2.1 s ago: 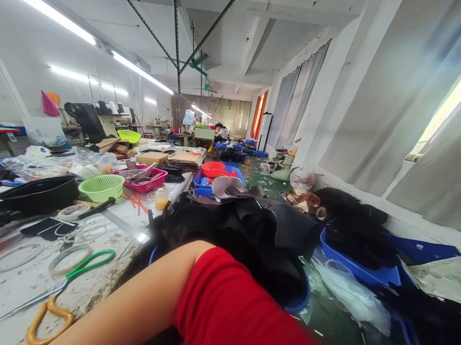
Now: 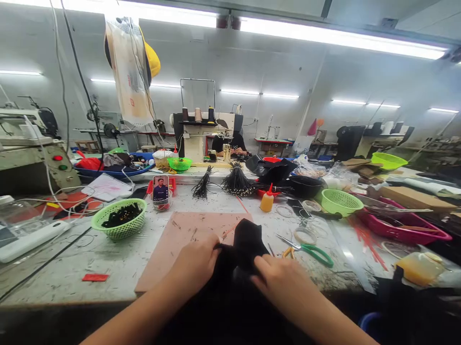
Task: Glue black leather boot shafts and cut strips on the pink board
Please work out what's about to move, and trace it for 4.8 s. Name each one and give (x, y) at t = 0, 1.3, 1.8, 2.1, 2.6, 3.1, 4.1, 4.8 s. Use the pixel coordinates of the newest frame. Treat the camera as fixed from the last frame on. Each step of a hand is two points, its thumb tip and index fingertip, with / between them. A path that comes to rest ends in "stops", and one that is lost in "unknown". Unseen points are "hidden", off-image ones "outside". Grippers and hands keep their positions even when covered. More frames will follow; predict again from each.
black leather boot shaft: (236, 264) (225, 316) (223, 318) (215, 315) (210, 310) (211, 317) (218, 328) (221, 331)
left hand: (217, 249)/(219, 254) (210, 275)/(214, 291) (209, 284)/(215, 294) (211, 277)/(227, 257) (194, 300)/(203, 284) (203, 286)/(203, 284) (208, 298)/(226, 284) (213, 292)/(225, 299)
right hand: (257, 282)/(258, 285) outside/(220, 292) outside (230, 328)/(221, 319) (227, 287)/(229, 290) (215, 284)/(216, 283) (217, 287)/(222, 289) (218, 290)/(223, 292)

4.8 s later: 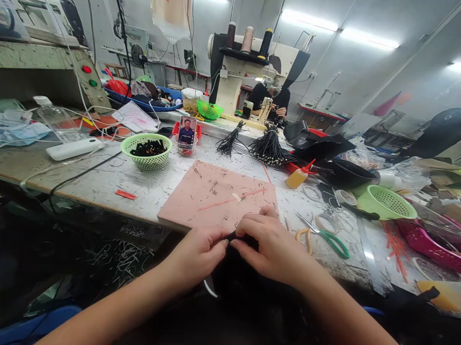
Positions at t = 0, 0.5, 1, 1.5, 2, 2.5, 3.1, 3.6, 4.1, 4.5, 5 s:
black leather boot shaft: (234, 276) (237, 270) (234, 273) (239, 272) (239, 274) (245, 273) (245, 269) (248, 266) (247, 263) stops
left hand: (231, 242)/(241, 251) (233, 240)/(242, 249) (237, 244)/(234, 251) (237, 244)/(249, 243) (241, 241)/(241, 247) (243, 245)/(248, 244) (245, 241)/(250, 240) (250, 239)/(251, 242) (248, 239)/(250, 244) (247, 240)/(249, 244) (248, 233)/(245, 242)
right hand: (235, 242)/(240, 245) (246, 237)/(254, 241) (243, 238)/(248, 242) (249, 236)/(252, 239) (252, 238)/(252, 239) (256, 233)/(256, 241) (263, 230)/(252, 229) (268, 220)/(264, 221) (260, 220)/(265, 230) (255, 223)/(258, 229) (251, 219)/(257, 230)

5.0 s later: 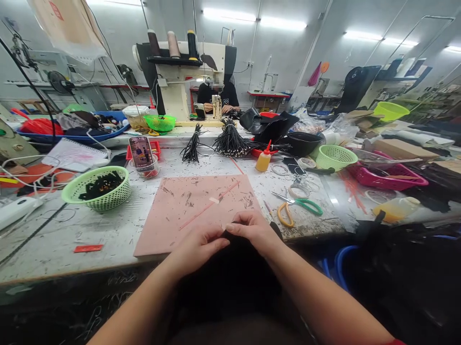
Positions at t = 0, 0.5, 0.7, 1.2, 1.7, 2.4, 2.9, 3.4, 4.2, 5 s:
black leather boot shaft: (232, 270) (235, 270) (231, 272) (231, 297) (257, 290) (211, 326) outside (200, 344) (204, 335) (205, 318)
left hand: (229, 240)/(229, 249) (203, 244)/(212, 246) (197, 251)/(205, 250) (183, 331)/(187, 324) (187, 292)/(193, 293) outside/(230, 304) (191, 300)/(206, 277) (199, 298)/(213, 277) (199, 293)/(212, 275) (191, 279)/(201, 276)
right hand: (225, 226)/(236, 233) (263, 211)/(265, 221) (267, 229)/(269, 239) (265, 238)/(279, 241) unknown

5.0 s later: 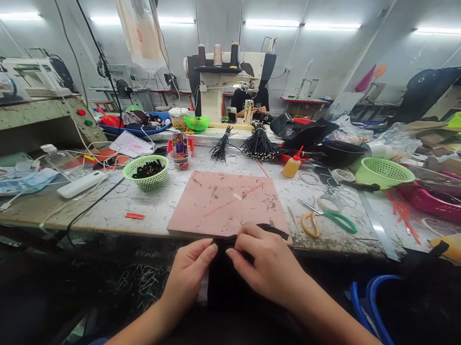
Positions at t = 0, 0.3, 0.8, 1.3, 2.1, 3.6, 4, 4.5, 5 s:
black leather boot shaft: (227, 278) (227, 278) (222, 272) (221, 271) (216, 271) (215, 269) (216, 270) (222, 273) (227, 276)
left hand: (218, 245)/(225, 247) (218, 247)/(219, 253) (205, 234)/(208, 229) (205, 232)/(206, 236) (215, 250)/(227, 252) (230, 242)/(229, 249) (230, 242)/(236, 247) (227, 244)/(235, 247) (234, 239)/(225, 249)
right hand: (232, 249)/(238, 260) (230, 248)/(240, 254) (234, 248)/(239, 252) (233, 244)/(240, 249) (232, 240)/(238, 246) (240, 239)/(244, 249) (241, 237)/(246, 248) (239, 239)/(242, 231) (241, 231)/(242, 241)

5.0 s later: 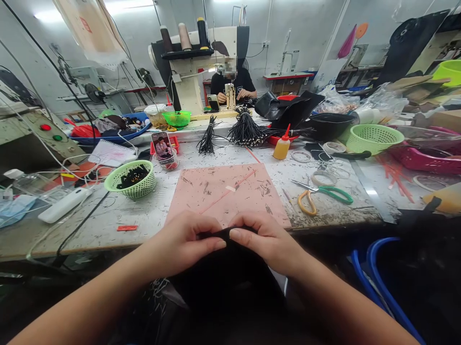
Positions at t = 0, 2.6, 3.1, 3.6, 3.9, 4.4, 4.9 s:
black leather boot shaft: (227, 276) hidden hidden (286, 104) stops
black leather boot shaft: hidden hidden hidden (225, 214) (223, 213) (232, 210) (237, 218)

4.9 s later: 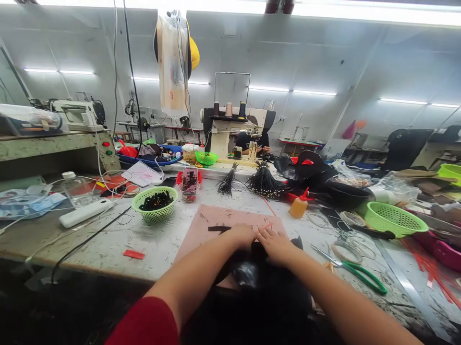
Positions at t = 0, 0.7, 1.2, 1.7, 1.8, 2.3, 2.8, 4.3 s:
black leather boot shaft: (256, 273) (263, 326) (245, 337) outside (234, 344) outside outside outside
left hand: (255, 248)/(256, 241) (247, 318)/(234, 317) (223, 295)/(225, 284) (225, 288)/(223, 294) (226, 283)/(223, 290) (238, 290)/(234, 299) (245, 288)/(250, 291) (246, 291)/(255, 293)
right hand: (272, 257)/(255, 235) (286, 302)/(281, 301) (281, 333)/(278, 338) outside (271, 320)/(275, 327) outside (286, 344)/outside (285, 344)/(260, 309)

